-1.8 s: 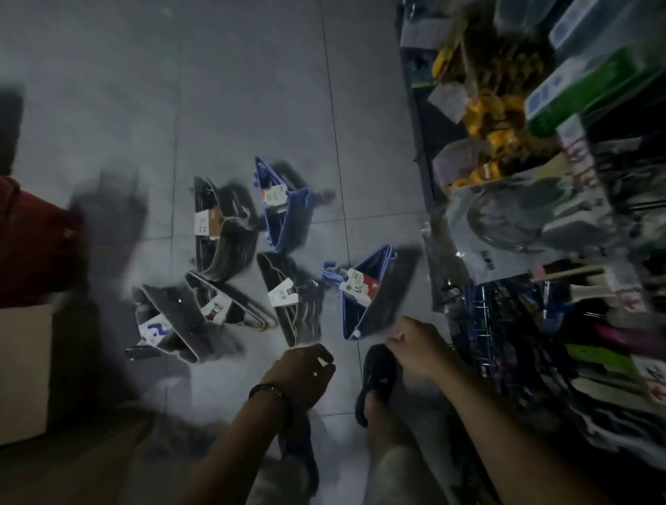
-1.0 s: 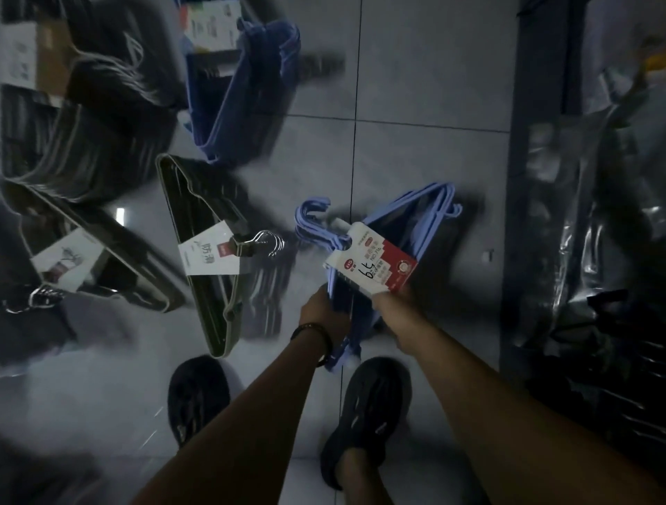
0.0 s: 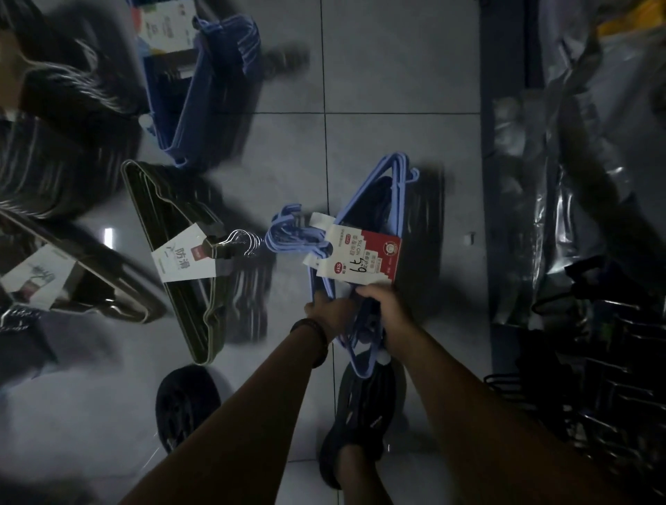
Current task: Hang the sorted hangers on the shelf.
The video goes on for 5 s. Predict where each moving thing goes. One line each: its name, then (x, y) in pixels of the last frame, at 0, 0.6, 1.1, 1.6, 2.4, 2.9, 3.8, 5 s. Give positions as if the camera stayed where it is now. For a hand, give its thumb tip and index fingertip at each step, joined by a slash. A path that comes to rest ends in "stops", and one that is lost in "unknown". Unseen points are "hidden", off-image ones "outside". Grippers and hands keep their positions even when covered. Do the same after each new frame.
blue plastic hanger bundle with red-white label: (360, 256) (365, 239) hidden hidden hidden hidden hidden hidden
left hand: (366, 295)/(337, 293) (359, 313)/(364, 291) unknown
right hand: (353, 292)/(350, 290) (367, 296)/(372, 270) unknown

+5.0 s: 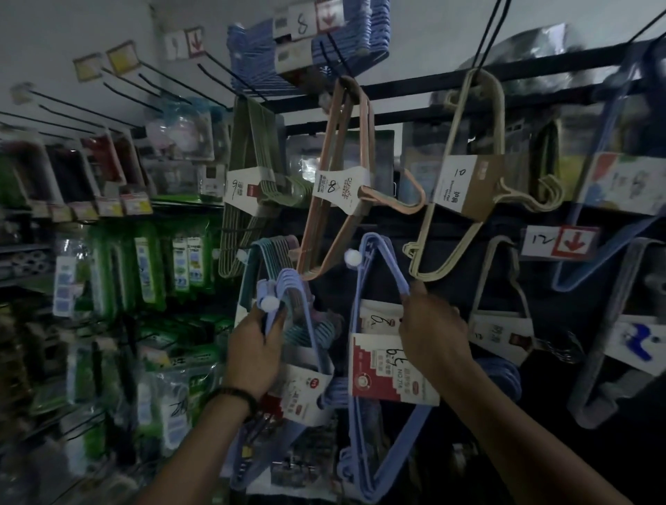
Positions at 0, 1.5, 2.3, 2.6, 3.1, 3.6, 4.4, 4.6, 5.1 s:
blue plastic hanger bundle with red-white label: (385, 370) (380, 354) (372, 330) stops
left hand: (282, 310)/(283, 304) (365, 265)/(367, 270) (365, 377)/(354, 344) outside unknown
right hand: (410, 304)/(412, 293) (393, 297)/(396, 257) (388, 324)/(395, 304) (289, 504)/(292, 501) outside unknown

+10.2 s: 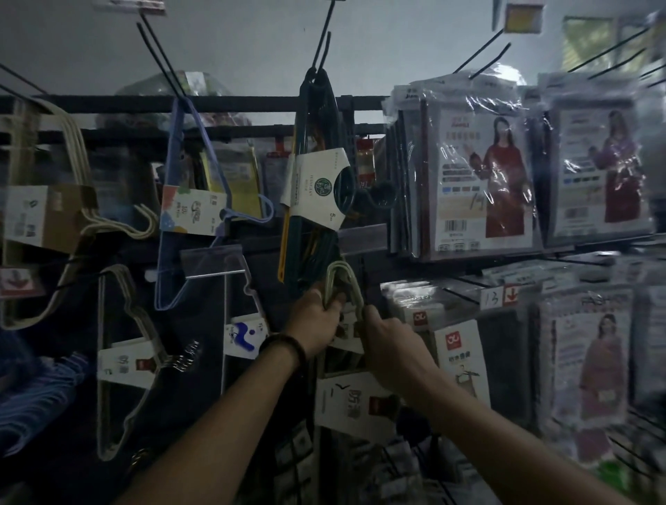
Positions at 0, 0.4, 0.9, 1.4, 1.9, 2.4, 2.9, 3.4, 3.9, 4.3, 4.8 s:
green wire hanger bundle with white label: (356, 404) (370, 375) (363, 360) (343, 334) stops
left hand: (345, 290)/(345, 288) (343, 335)/(329, 272) (351, 338)/(348, 294) (345, 362)/(337, 332) outside unknown
right hand: (361, 331)/(363, 325) (379, 308)/(379, 296) (369, 303)/(369, 293) (359, 293)/(360, 279) (296, 400)/(295, 392) unknown

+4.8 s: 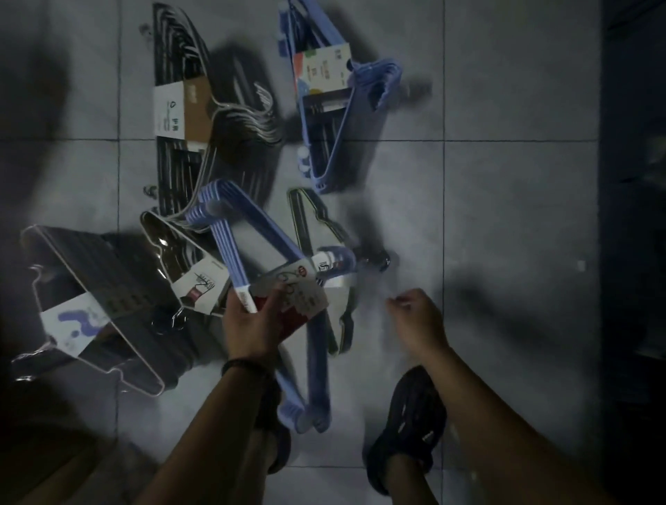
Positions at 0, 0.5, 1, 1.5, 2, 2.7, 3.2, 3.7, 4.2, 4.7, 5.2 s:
blue plastic hanger pack with red-white label: (285, 299) (252, 324) (250, 342) hidden hidden hidden hidden hidden hidden hidden hidden
green wire hanger pack with white label: (329, 260) (324, 269) (380, 290) hidden hidden hidden hidden hidden hidden hidden hidden
left hand: (281, 288)/(266, 283) (249, 318)/(234, 310) (244, 328)/(229, 326) unknown
right hand: (387, 295)/(395, 303) (332, 284)/(362, 259) (389, 303)/(448, 302) unknown

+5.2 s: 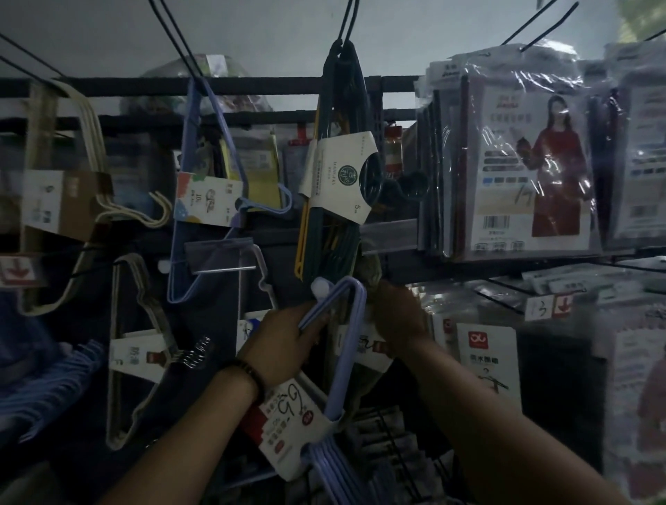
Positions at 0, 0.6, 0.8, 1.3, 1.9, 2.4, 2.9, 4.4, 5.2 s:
blue plastic hanger pack with red-white label: (295, 425) (222, 484) outside outside outside outside outside hidden hidden
left hand: (326, 310)/(333, 331) (208, 349)/(214, 341) (102, 376)/(117, 373) outside outside outside outside unknown
right hand: (381, 298)/(378, 296) (219, 394)/(238, 340) (133, 396)/(159, 334) outside outside outside outside unknown

